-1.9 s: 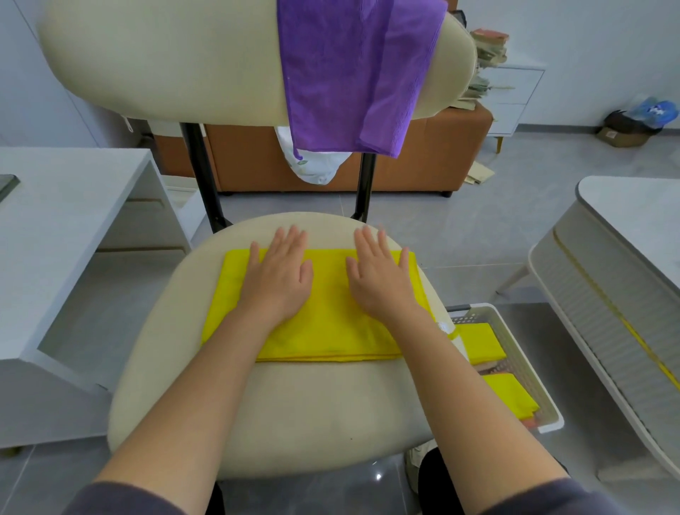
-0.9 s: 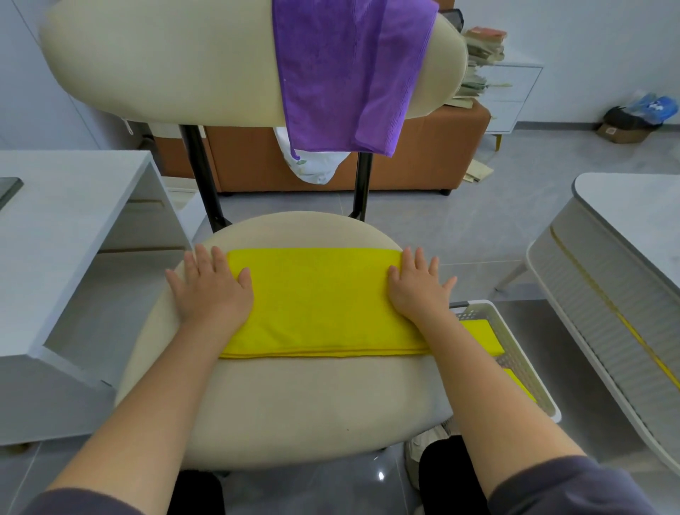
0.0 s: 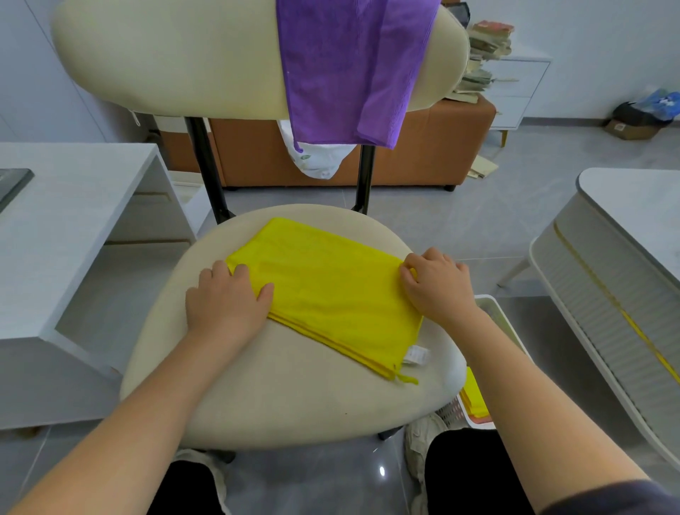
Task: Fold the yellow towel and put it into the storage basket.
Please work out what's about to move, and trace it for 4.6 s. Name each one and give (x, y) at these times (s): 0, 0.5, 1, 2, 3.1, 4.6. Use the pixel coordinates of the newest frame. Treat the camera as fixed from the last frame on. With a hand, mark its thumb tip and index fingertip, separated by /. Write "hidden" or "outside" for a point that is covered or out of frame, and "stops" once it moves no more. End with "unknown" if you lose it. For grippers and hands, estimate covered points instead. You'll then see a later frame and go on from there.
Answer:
yellow towel: (331, 293) (331, 313) (331, 295) (329, 295) (328, 279) (329, 311)
left hand: (267, 278)/(242, 270) (280, 275)/(262, 262) (278, 255)/(271, 227) (315, 388)/(300, 358) (271, 317)/(260, 318) (305, 277)/(308, 250)
right hand: (405, 262)/(407, 268) (400, 317)/(419, 338) (354, 287)/(364, 255) (352, 359)/(350, 320) (389, 293)/(390, 308) (365, 260)/(372, 265)

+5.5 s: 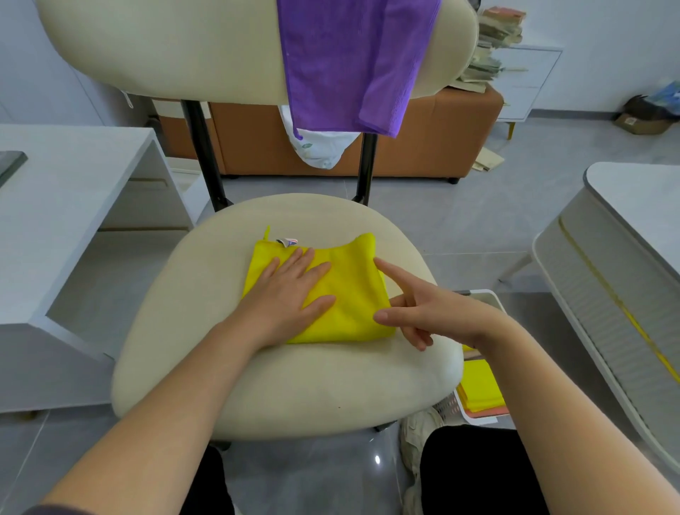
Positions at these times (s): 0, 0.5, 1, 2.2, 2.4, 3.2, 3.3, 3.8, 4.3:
yellow towel: (324, 293) (323, 293) (321, 293) (309, 294) (309, 293) (325, 289) stops
left hand: (332, 298)/(331, 257) (334, 297)/(330, 257) (313, 276)/(307, 255) (240, 310)/(232, 329) (258, 266)/(256, 256) (298, 270)/(290, 272) (311, 283)/(301, 292) (281, 281)/(268, 259) (306, 270)/(282, 226)
right hand: (372, 317)/(372, 256) (376, 325)/(375, 259) (336, 281)/(344, 240) (308, 298)/(320, 257) (306, 299)/(321, 255) (352, 281)/(348, 261) (353, 280)/(348, 261) (366, 262)/(377, 290) (366, 265)/(378, 289)

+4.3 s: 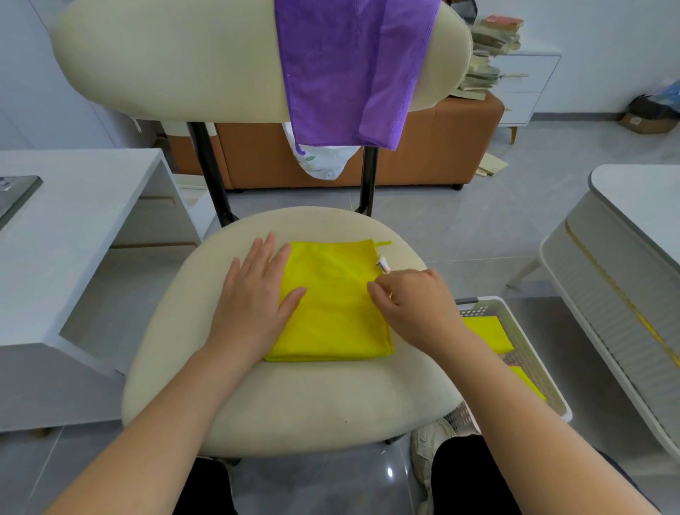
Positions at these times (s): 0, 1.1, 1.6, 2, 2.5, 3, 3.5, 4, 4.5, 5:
yellow towel: (329, 301) (329, 297) (329, 293) (330, 297) (328, 307) (329, 304) (338, 324) (327, 308) (327, 304) (338, 308)
left hand: (310, 283)/(286, 240) (301, 356)/(304, 344) (314, 359)/(318, 310) (289, 340)/(307, 298) (290, 347)/(305, 305) (291, 339)/(308, 298) (296, 253)/(307, 263) (312, 368)/(305, 340) (315, 367)/(315, 312) (291, 335)/(312, 303)
right hand: (369, 277)/(382, 301) (343, 351)/(334, 305) (363, 335)/(337, 312) (372, 347)/(340, 314) (370, 346)/(345, 311) (373, 334)/(352, 308) (375, 258)/(362, 265) (386, 301)/(363, 287) (365, 330)/(348, 311) (400, 351)/(366, 308)

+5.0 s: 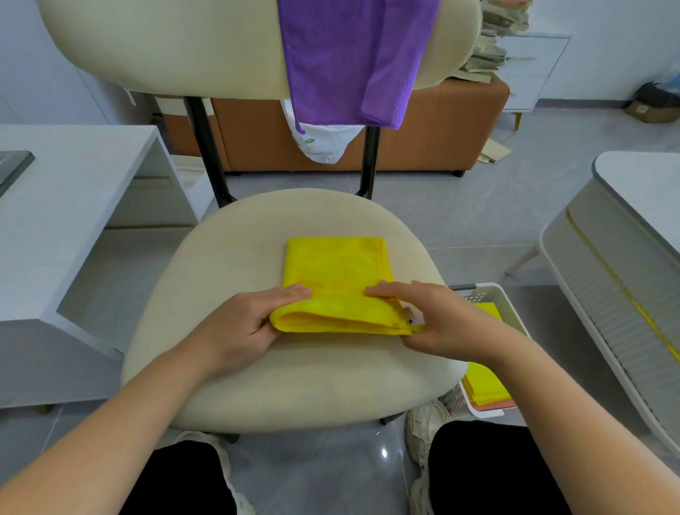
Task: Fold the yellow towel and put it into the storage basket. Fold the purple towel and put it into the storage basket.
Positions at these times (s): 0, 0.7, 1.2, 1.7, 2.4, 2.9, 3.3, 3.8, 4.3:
yellow towel: (338, 288) (335, 275) (335, 276) (327, 273) (499, 287) (529, 363) (509, 363) (525, 368) (525, 368)
left hand: (290, 315)/(312, 284) (284, 254)/(278, 279) (280, 261)/(292, 263) (299, 294)/(303, 259) (445, 250)/(433, 275) (479, 365)/(473, 360) (480, 375)/(453, 366) (509, 344)/(494, 327) (377, 203)/(372, 189)
right hand: (398, 332)/(365, 289) (384, 258)/(396, 278) (395, 259)/(390, 218) (354, 296)/(333, 250) (509, 264)/(504, 272) (548, 363)/(545, 352) (527, 365)/(528, 345) (525, 320)/(517, 308) (438, 198)/(428, 192)

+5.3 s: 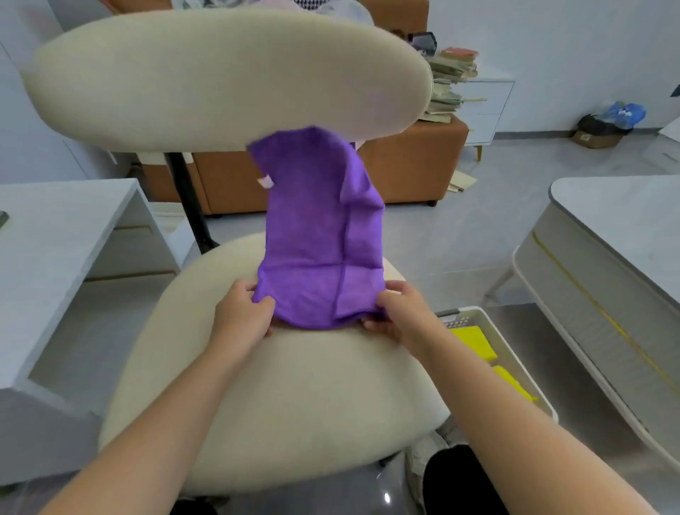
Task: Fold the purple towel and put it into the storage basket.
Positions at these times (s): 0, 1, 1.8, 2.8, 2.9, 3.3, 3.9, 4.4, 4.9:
purple towel: (321, 234) (293, 295) (297, 318) (300, 336) (303, 340) (309, 341) (305, 340) (306, 328) (304, 334)
left hand: (264, 299)/(265, 288) (197, 335)/(203, 327) (307, 347)/(294, 313) (273, 295)/(277, 292) (273, 294)/(287, 293) (301, 286)/(302, 248) (273, 286)/(276, 268) (271, 276)/(257, 254) (289, 368)/(278, 368)
right hand: (377, 301)/(374, 286) (368, 318)/(395, 321) (354, 314)/(362, 305) (320, 354)/(323, 308) (323, 363)/(323, 315) (337, 297)/(350, 251) (354, 274)/(349, 273) (351, 266)/(353, 247) (347, 341)/(338, 325)

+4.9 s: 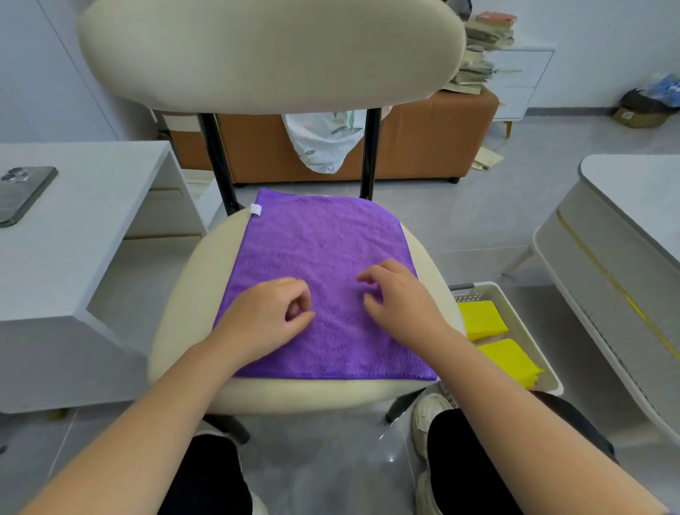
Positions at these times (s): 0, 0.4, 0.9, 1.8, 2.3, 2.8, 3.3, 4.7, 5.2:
purple towel: (327, 285) (322, 274) (321, 259) (325, 252) (326, 246) (331, 287) (329, 275) (334, 292) (334, 292)
left hand: (312, 314)/(303, 313) (341, 336)/(320, 330) (353, 308)/(335, 277) (249, 275)/(264, 270) (238, 239)/(248, 237) (251, 280)/(260, 284) (239, 224)/(241, 235) (302, 271)/(273, 247) (321, 270)/(304, 232)
right hand: (366, 295)/(358, 281) (344, 303)/(346, 297) (369, 295)/(359, 272) (404, 271)/(390, 267) (415, 248)/(406, 237) (416, 270)/(413, 278) (407, 228)/(401, 235) (345, 270)/(348, 243) (351, 265)/(356, 239)

